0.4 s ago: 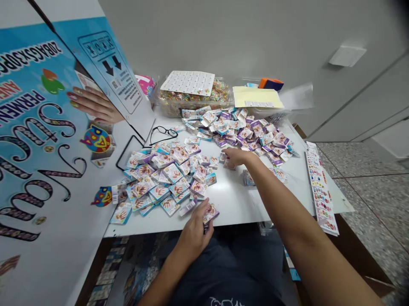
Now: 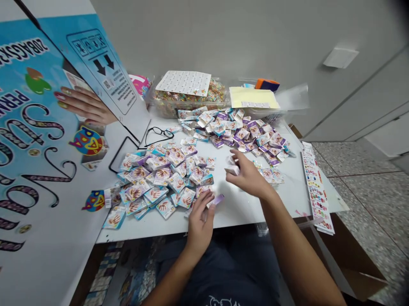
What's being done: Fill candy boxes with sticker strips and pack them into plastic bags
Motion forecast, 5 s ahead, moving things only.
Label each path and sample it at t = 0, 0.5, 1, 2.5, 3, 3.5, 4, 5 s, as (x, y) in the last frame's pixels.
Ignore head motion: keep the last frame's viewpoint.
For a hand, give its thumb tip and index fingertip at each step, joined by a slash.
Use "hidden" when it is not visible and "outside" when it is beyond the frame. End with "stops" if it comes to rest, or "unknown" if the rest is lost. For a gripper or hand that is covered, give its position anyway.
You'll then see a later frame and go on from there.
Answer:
clear plastic bag: (273, 185) (273, 185) (273, 185) (271, 194) (267, 193) (262, 193) (267, 191) (268, 194)
stack of purple candy boxes: (212, 202) (253, 213) (225, 212) (287, 195) (276, 208) (276, 210) (282, 205) (292, 209)
left hand: (214, 204)/(216, 196) (238, 204)/(243, 199) (229, 220)/(227, 199) (285, 248)/(279, 226) (259, 231)/(250, 216) (267, 223)/(267, 203) (273, 213)/(277, 201) (283, 219)/(281, 209)
right hand: (227, 174)/(228, 153) (262, 217)/(254, 183) (221, 218)/(227, 199) (290, 193)/(294, 194) (310, 213)/(312, 225) (285, 227)/(288, 227) (278, 230)/(279, 243) (282, 228)/(283, 241)

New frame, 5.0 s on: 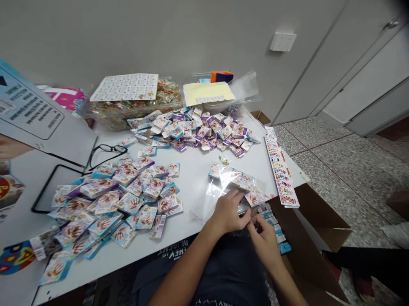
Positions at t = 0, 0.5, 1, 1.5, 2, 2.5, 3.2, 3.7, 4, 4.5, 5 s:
clear plastic bag: (227, 190) (225, 192) (227, 193) (228, 191) (230, 186) (240, 188) (234, 189) stops
stack of purple candy boxes: (253, 198) (256, 192) (257, 187) (259, 185) (253, 170) stops
stack of blue candy boxes: hidden hidden hidden hidden hidden (169, 206) (181, 224) (175, 226) (161, 227) (188, 225) (187, 224)
left hand: (249, 209)/(248, 199) (255, 199)/(244, 203) (248, 207)/(251, 197) (252, 206)/(256, 199) (254, 198)/(255, 191) (237, 207)/(235, 208) (189, 224)/(182, 213) (180, 222)/(178, 218) (161, 223)/(159, 218) (181, 242)/(179, 209) (195, 231)/(190, 208)
right hand: (248, 219)/(251, 232) (246, 219)/(249, 231) (247, 222)/(252, 233) (249, 222)/(250, 230) (252, 218)/(252, 223) (269, 197)/(270, 202) (178, 209)/(172, 207) (180, 192)/(182, 187) (193, 220)/(193, 213) (193, 234)/(201, 209) (193, 233)/(193, 209)

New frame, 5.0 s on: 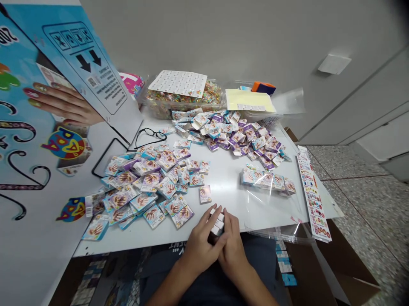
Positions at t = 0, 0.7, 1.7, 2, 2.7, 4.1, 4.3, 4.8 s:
stack of blue candy boxes: (218, 224) (266, 211) (249, 196) stops
stack of purple candy boxes: (182, 216) (182, 216) (182, 216) (182, 216) (186, 220) (211, 215) (209, 213) (209, 221)
left hand: (223, 233)/(222, 209) (250, 225)/(252, 212) (249, 226)/(247, 231) (248, 225)/(246, 232) (188, 221)/(188, 205) (199, 214)/(197, 199) (199, 220)/(209, 209) (200, 235)/(207, 216)
right hand: (219, 235)/(225, 211) (265, 209)/(269, 197) (254, 198)/(253, 192) (249, 207)/(248, 195) (203, 214)/(206, 199) (207, 232)/(216, 209) (206, 227)/(209, 208) (208, 232)/(218, 207)

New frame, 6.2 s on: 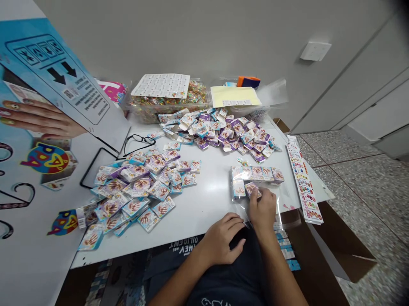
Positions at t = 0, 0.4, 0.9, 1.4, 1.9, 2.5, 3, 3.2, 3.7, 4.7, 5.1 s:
stack of blue candy boxes: (164, 207) (164, 207) (164, 207) (164, 207) (164, 207) (166, 205) (159, 215) (148, 217) (163, 224) (211, 234) (270, 215)
left hand: (244, 242)/(250, 228) (243, 243)/(250, 228) (243, 244)/(249, 228) (242, 241)/(249, 229) (213, 228)/(218, 222) (176, 205)/(180, 195) (174, 212)/(160, 207) (162, 216)/(148, 211) (140, 215)/(147, 212) (200, 227)/(215, 229) (255, 253)/(258, 236)
right hand: (257, 189)/(259, 187) (253, 186)/(254, 187) (249, 197)/(253, 188) (250, 198)/(247, 183) (247, 196)/(245, 183) (247, 200)/(252, 188) (224, 220)/(220, 213) (181, 213)/(184, 197) (177, 233)/(181, 211) (207, 247)/(214, 215) (268, 217)/(269, 210)

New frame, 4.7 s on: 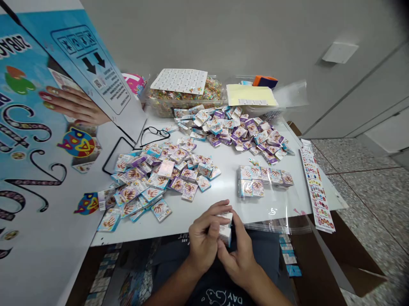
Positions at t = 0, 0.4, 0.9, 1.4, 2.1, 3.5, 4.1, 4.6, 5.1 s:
stack of blue candy boxes: (225, 229) (281, 217) (281, 208) (274, 191) (267, 188) stops
stack of purple and blue candy boxes: hidden hidden hidden hidden (190, 190) (198, 188) (207, 192) (207, 200) (208, 205)
left hand: (216, 220)/(230, 224) (266, 252)/(269, 236) (268, 253)/(266, 232) (269, 253)/(266, 232) (269, 255)/(268, 231) (209, 195)/(203, 184) (206, 198)/(207, 184) (207, 205)/(205, 195) (214, 206)/(210, 193)
right hand: (219, 240)/(229, 211) (280, 218)/(280, 212) (280, 207)/(281, 198) (275, 190)/(275, 188) (266, 198)/(264, 185) (217, 210)/(214, 198) (216, 195)/(218, 189) (215, 201)/(211, 190) (217, 215)/(214, 194)

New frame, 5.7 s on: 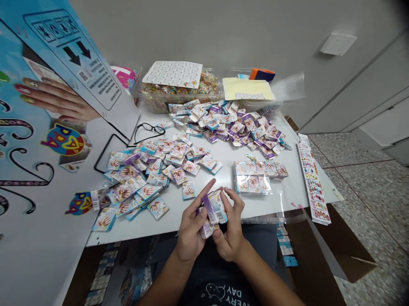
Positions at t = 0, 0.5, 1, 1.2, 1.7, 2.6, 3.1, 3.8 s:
stack of purple and blue candy boxes: (213, 212) (211, 213) (224, 223) (247, 231) (284, 201) (276, 182) stops
left hand: (204, 203)/(212, 183) (208, 196)/(215, 189) (224, 203)/(229, 196) (241, 217)/(246, 205) (286, 252)/(283, 225) (281, 243)/(277, 223) (279, 245)/(278, 231) (212, 208)/(210, 187)
right hand: (216, 234)/(224, 193) (209, 230)/(217, 196) (224, 232)/(228, 211) (245, 241)/(253, 218) (286, 204)/(289, 194) (282, 192)/(286, 179) (275, 192)/(283, 179) (286, 213)/(286, 202)

